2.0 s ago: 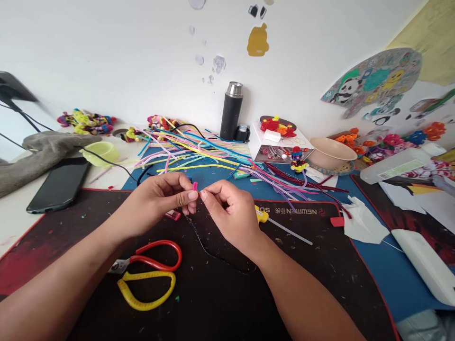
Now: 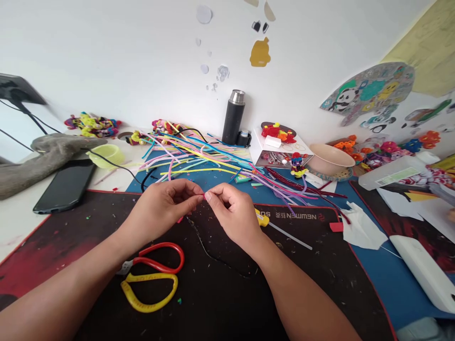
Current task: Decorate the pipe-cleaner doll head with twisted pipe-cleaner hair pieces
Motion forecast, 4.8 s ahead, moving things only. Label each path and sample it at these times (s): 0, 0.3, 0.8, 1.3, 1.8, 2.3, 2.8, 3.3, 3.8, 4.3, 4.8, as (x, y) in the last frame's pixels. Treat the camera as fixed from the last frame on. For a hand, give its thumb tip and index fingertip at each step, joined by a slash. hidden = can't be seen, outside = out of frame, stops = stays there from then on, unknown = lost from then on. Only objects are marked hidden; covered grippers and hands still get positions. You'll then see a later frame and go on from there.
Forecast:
small pink pipe-cleaner piece: (204, 195) (203, 195) (204, 195) (203, 193) (203, 191) (204, 198) (204, 204) (208, 205) (207, 203) (208, 207) (205, 202)
left hand: (208, 197)/(202, 199) (204, 195)/(202, 198) (203, 196)/(204, 198) (210, 201)/(203, 199) (209, 197)/(201, 196) (205, 198)/(205, 193) (204, 203)/(201, 205) (204, 203)/(206, 206) (205, 205)/(204, 206) (206, 208)/(204, 209) (213, 205)/(203, 202)

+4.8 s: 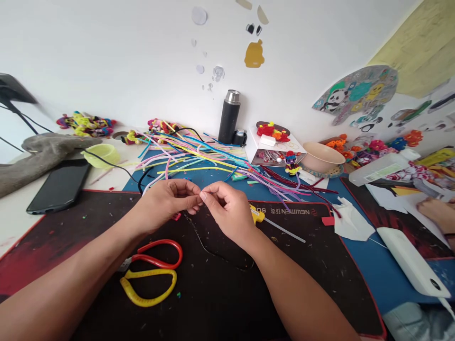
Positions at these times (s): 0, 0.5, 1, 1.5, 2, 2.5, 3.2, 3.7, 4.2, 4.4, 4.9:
small pink pipe-cleaner piece: (203, 198) (201, 193) (201, 191) (199, 196) (202, 200) (202, 196) (189, 191) (192, 181) (199, 187) (198, 187) (199, 192)
left hand: (211, 201)/(200, 198) (209, 195)/(199, 193) (205, 194)/(196, 193) (201, 197)/(193, 200) (205, 198)/(194, 202) (205, 200)/(196, 202) (188, 190)/(180, 196) (193, 180)/(185, 189) (197, 186)/(192, 191) (194, 187)/(191, 192) (196, 189)/(195, 194)
right hand: (201, 192)/(202, 197) (202, 190)/(203, 196) (199, 196)/(199, 195) (198, 199)/(198, 202) (202, 200)/(201, 204) (201, 199)/(201, 202) (190, 195)/(189, 195) (199, 184)/(200, 189) (197, 185)/(201, 191) stops

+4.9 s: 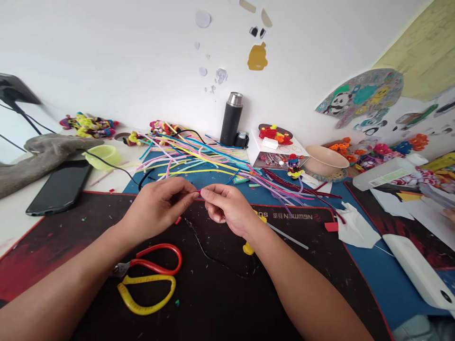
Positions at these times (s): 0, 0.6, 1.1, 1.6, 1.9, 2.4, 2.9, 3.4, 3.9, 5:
left hand: (197, 193)/(195, 198) (205, 194)/(195, 203) (206, 196)/(192, 206) (207, 196)/(188, 205) (206, 191)/(196, 201) (201, 186)/(193, 195) (204, 189)/(197, 198) (201, 196)/(198, 200) (197, 195)/(199, 194) (198, 192)/(194, 199)

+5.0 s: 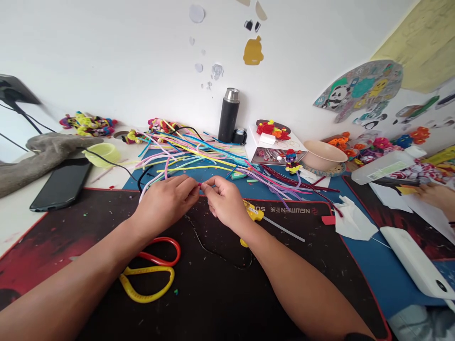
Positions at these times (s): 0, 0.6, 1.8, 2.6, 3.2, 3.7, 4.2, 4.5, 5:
left hand: (195, 187)/(192, 194) (194, 184)/(192, 188) (201, 187)/(196, 195) (205, 180)/(193, 191) (211, 183)/(199, 192) (201, 187)/(200, 190) (193, 187)/(191, 195) (193, 186)/(191, 195) (200, 179)/(196, 184)

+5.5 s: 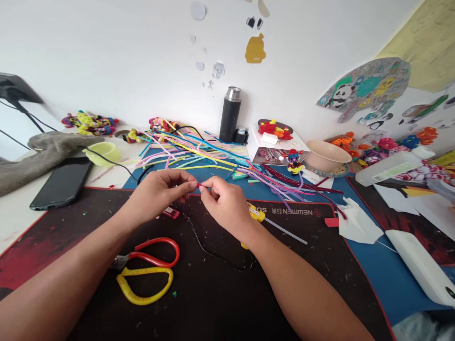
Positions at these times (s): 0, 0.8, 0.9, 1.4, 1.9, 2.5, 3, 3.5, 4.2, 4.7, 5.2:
left hand: (201, 183)/(196, 187) (205, 187)/(196, 193) (205, 187)/(196, 194) (215, 192)/(203, 192) (208, 181)/(199, 190) (206, 183)/(197, 189) (204, 184)/(196, 188) (196, 177)/(196, 182) (200, 182)/(201, 183) (198, 179)/(199, 179) (197, 179)/(201, 177)

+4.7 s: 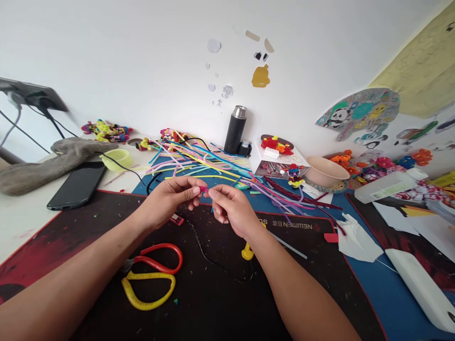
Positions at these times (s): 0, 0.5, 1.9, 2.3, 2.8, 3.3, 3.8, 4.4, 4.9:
left hand: (206, 189)/(206, 189) (206, 189)/(208, 187) (208, 194)/(205, 199) (209, 189)/(204, 195) (209, 193)/(208, 191) (205, 188)/(205, 188) (208, 190)/(207, 189) stops

